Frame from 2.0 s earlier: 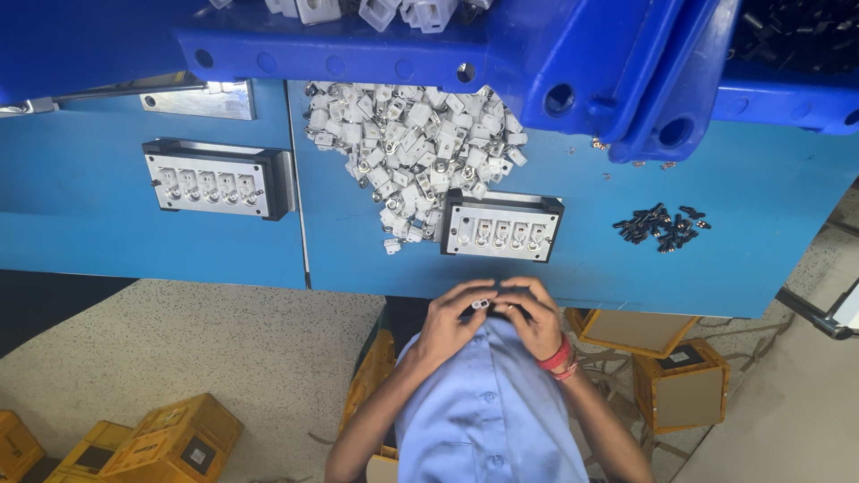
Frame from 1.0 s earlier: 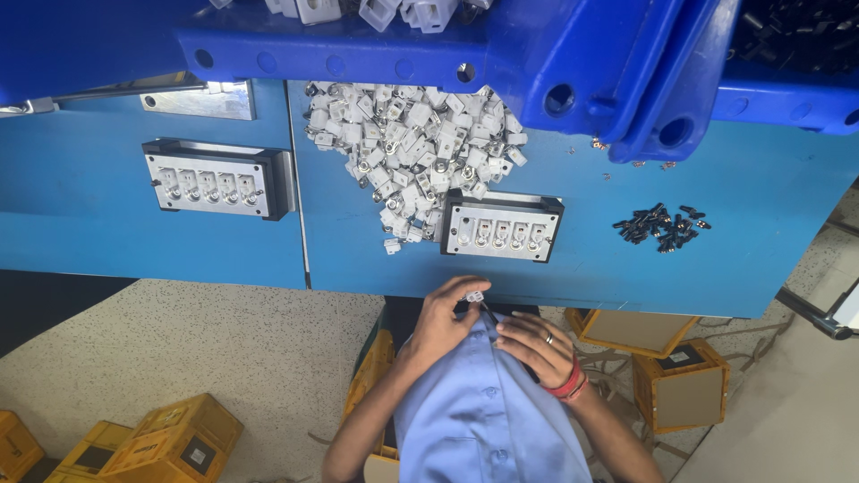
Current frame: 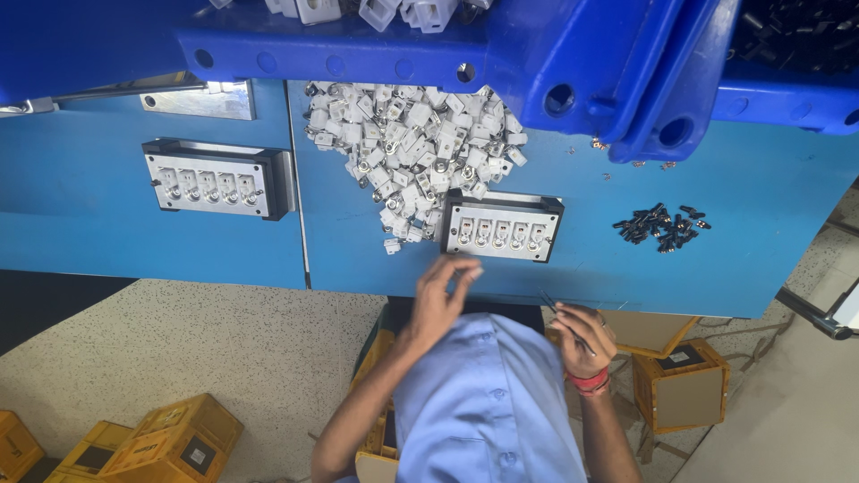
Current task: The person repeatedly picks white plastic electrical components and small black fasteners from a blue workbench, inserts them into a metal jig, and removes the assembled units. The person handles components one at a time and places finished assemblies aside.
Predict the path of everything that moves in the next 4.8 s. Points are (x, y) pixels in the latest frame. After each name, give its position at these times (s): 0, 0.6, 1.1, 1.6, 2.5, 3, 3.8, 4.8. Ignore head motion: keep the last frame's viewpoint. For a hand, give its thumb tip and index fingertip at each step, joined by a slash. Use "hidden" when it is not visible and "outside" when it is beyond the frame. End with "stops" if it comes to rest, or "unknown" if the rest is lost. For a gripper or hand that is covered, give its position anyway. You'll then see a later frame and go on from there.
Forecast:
five-slot metal jig plate: (501, 232) (282, 249) (116, 184) stops
thin black tweezers: (553, 306) (585, 311) (523, 321) (651, 299) (691, 255) (587, 286) (608, 265) hidden
bunch of small black fasteners: (678, 235) (678, 235) (678, 235) (678, 235) (664, 248) (567, 266) (552, 265) (552, 265)
white plastic component: (392, 246) (392, 246) (392, 246) (392, 246) (398, 249) (405, 254) (432, 281) (454, 308)
left hand: (476, 272)/(474, 253) (298, 274)/(273, 253) (119, 201)/(130, 186) (315, 255)/(303, 249) (412, 255)/(395, 236) (406, 266)/(399, 249) (439, 293)/(436, 271) (465, 311)/(467, 294)
right hand: (552, 320)/(559, 314) (596, 332)/(603, 328) (524, 324)/(531, 316) (640, 285)/(639, 275) (686, 260)/(676, 235) (577, 278)/(579, 260) (592, 254)/(601, 251) (496, 344)/(490, 335)

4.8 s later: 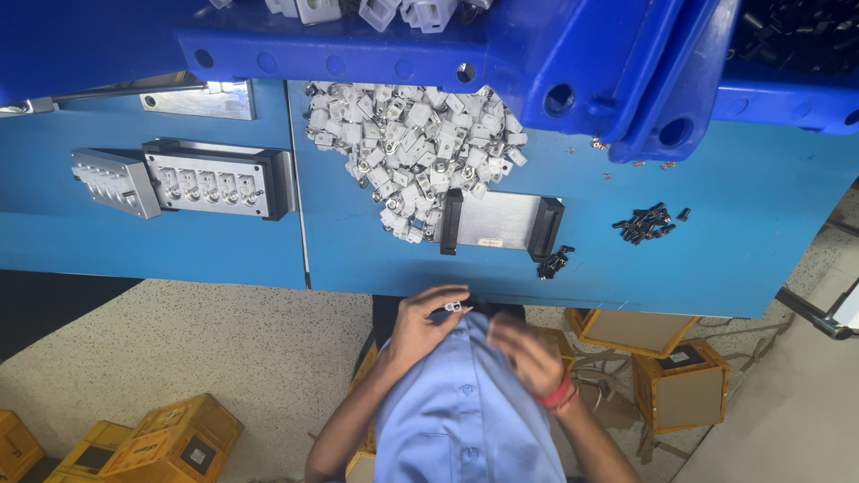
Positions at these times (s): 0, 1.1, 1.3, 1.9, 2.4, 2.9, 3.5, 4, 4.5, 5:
thin black tweezers: hidden (585, 247) (589, 255) (539, 293) (489, 331) (521, 309) (557, 301) (532, 311) (503, 308) (474, 329)
white plastic component: (454, 307) (448, 267) stops
white plastic component: (415, 235) (416, 235) (408, 245) (432, 272) (458, 300) (441, 279) (460, 274) stops
white plastic component: hidden hidden hidden (399, 231) (399, 231) (399, 231) (399, 233) (416, 262) (466, 306) (458, 305)
left hand: (465, 311)/(467, 293) (427, 250)/(414, 233) (422, 254)/(410, 245) (441, 325)/(456, 299) (462, 306)/(469, 286) (436, 288)/(444, 267) (407, 247)/(386, 232) (423, 268)/(411, 264) (470, 313)/(474, 290) (463, 323)/(468, 300)
right hand: (496, 344)/(489, 335) (559, 248)/(575, 244) (570, 253)/(579, 244) (462, 315)/(461, 297) (501, 353)/(493, 343) (518, 321)/(513, 313) (542, 289)/(550, 276) (506, 310)/(509, 298) (496, 307)/(496, 297) (479, 350)/(475, 338)

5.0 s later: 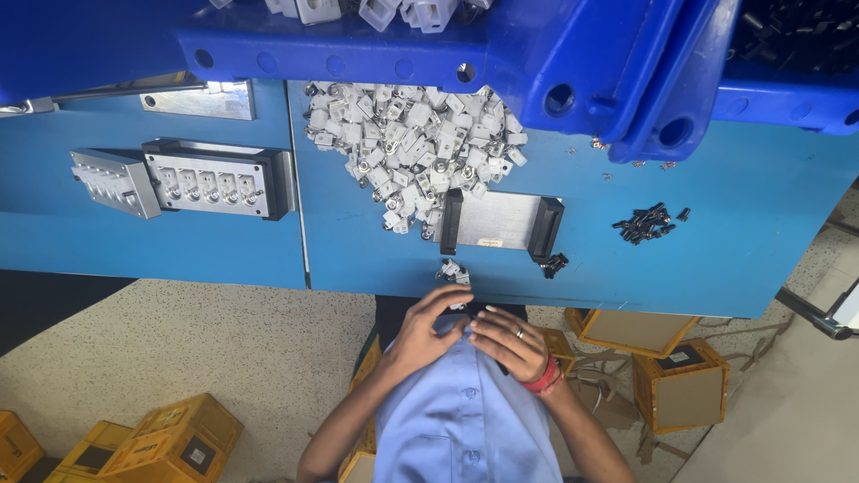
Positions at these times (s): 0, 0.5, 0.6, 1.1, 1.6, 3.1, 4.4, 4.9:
thin black tweezers: (474, 329) (558, 279) (559, 279) (513, 333) (503, 313) (552, 300) (462, 325) (406, 321)
white plastic component: (458, 305) (467, 278) stops
white plastic component: (400, 227) (400, 227) (400, 227) (449, 294) (464, 307) (430, 264) stops
white plastic component: (391, 219) (391, 219) (391, 219) (391, 219) (391, 219) (390, 229) (450, 309) (393, 317)
left hand: (463, 323)/(468, 299) (429, 273)/(423, 257) (413, 258)/(404, 243) (451, 300)/(446, 287) (469, 315)/(472, 292) (402, 241)/(392, 225) (454, 320)/(460, 300) (396, 355)/(383, 297)
right hand: (479, 350)/(475, 338) (540, 272)/(551, 260) (544, 271)/(552, 260) (497, 328)/(498, 313) (480, 309)/(484, 296) (537, 290)/(544, 287) (467, 370)/(462, 360) (392, 329)/(397, 303)

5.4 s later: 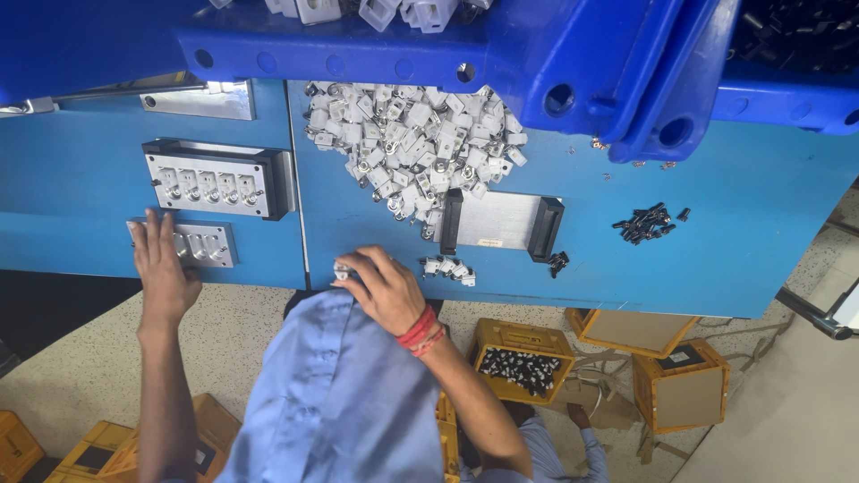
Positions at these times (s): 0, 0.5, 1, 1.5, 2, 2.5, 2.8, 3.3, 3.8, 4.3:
five-slot metal jig plate: (183, 243) (182, 240) (258, 277) (444, 273) (502, 233) stops
thin black tweezers: (356, 278) (326, 256) (384, 277) (542, 303) (582, 289) (561, 274) (480, 281) (546, 269) (579, 251) (483, 288)
white plastic component: (468, 279) (468, 279) (468, 279) (468, 279) (468, 279) (468, 279) (468, 279) (520, 262) (518, 238) (519, 234)
white plastic component: (431, 266) (431, 266) (431, 266) hidden hidden hidden (431, 266) (464, 244) (470, 230) (466, 228)
white plastic component: (341, 271) (361, 275) (378, 278) (526, 294) (563, 277) (538, 235) stops
left hand: (182, 271)/(166, 217) (206, 255)/(173, 212) (276, 292)/(240, 254) (437, 298)/(437, 240) (491, 259)/(505, 202) (447, 271)/(443, 247) (427, 283)/(429, 258) (459, 256)/(461, 238) (470, 241)/(468, 217) (441, 282)/(455, 264)
right hand: (335, 284)/(343, 259) (324, 267)/(329, 246) (375, 285)/(381, 267) (519, 307)/(534, 286) (559, 287)/(569, 266) (524, 267)/(546, 249) (458, 294)/(483, 273) (519, 274)/(523, 247) (523, 247)/(521, 225) (466, 288)/(478, 268)

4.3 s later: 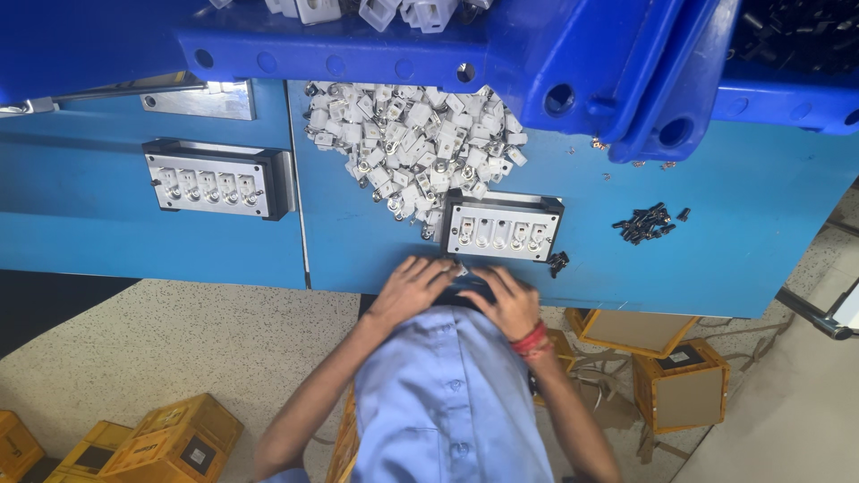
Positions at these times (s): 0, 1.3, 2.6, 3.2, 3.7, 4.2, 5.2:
five-slot metal jig plate: (501, 232) (501, 232) (108, 203) (118, 183) stops
thin black tweezers: (483, 288) (579, 273) (599, 267) (597, 269) (578, 289) (573, 285) (499, 306)
white plastic component: (462, 271) (501, 232) hidden hidden hidden hidden hidden
white plastic component: hidden hidden (431, 216) (431, 216) (434, 215) (417, 270) (459, 302)
left hand: (441, 283)/(455, 265) (478, 276)/(478, 261) (115, 216)/(114, 199) (294, 233)/(285, 231) (434, 226)/(421, 212) (418, 278)/(417, 255) (469, 312)/(471, 289)
right hand: (465, 289)/(478, 269) (553, 263)/(568, 247) (593, 249)/(596, 246) (591, 253)/(597, 245) (555, 280)/(572, 269) (552, 281)/(564, 275) (495, 309)/(488, 299)

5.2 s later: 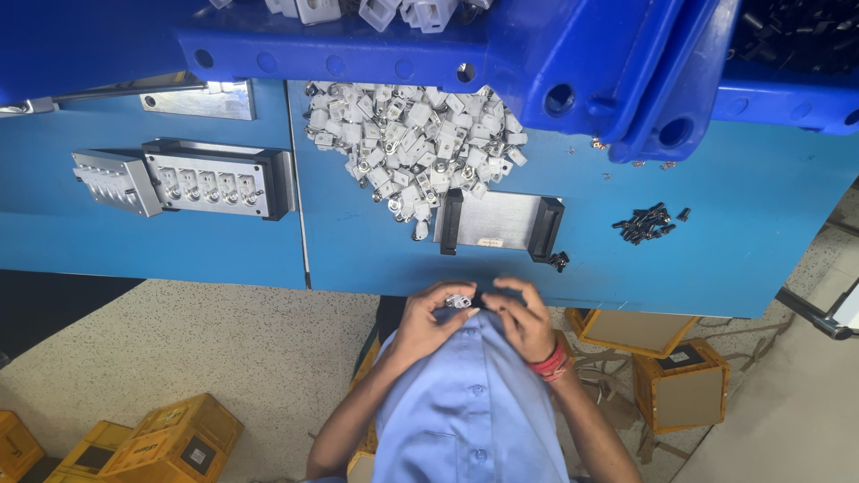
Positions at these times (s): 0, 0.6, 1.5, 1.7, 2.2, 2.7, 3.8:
thin black tweezers: (499, 306) (504, 316) (558, 300) (524, 306) (508, 304) (517, 306) (489, 319)
white plastic component: (459, 302) (481, 302) (443, 264) stops
white plastic component: (420, 231) (420, 231) (422, 231) (433, 270) (473, 301) (484, 294) (469, 307)
left hand: (469, 312)/(471, 288) (480, 308)/(486, 288) (423, 242)/(417, 230) (431, 276)/(427, 265) (471, 307)/(481, 281) (483, 302)/(480, 264) (475, 318)/(481, 294)
right hand: (495, 309)/(489, 299) (515, 337)/(512, 325) (533, 296)/(539, 284) (497, 308)/(498, 296) (485, 300)/(489, 291) (494, 308)/(496, 291) (495, 349)/(489, 337)

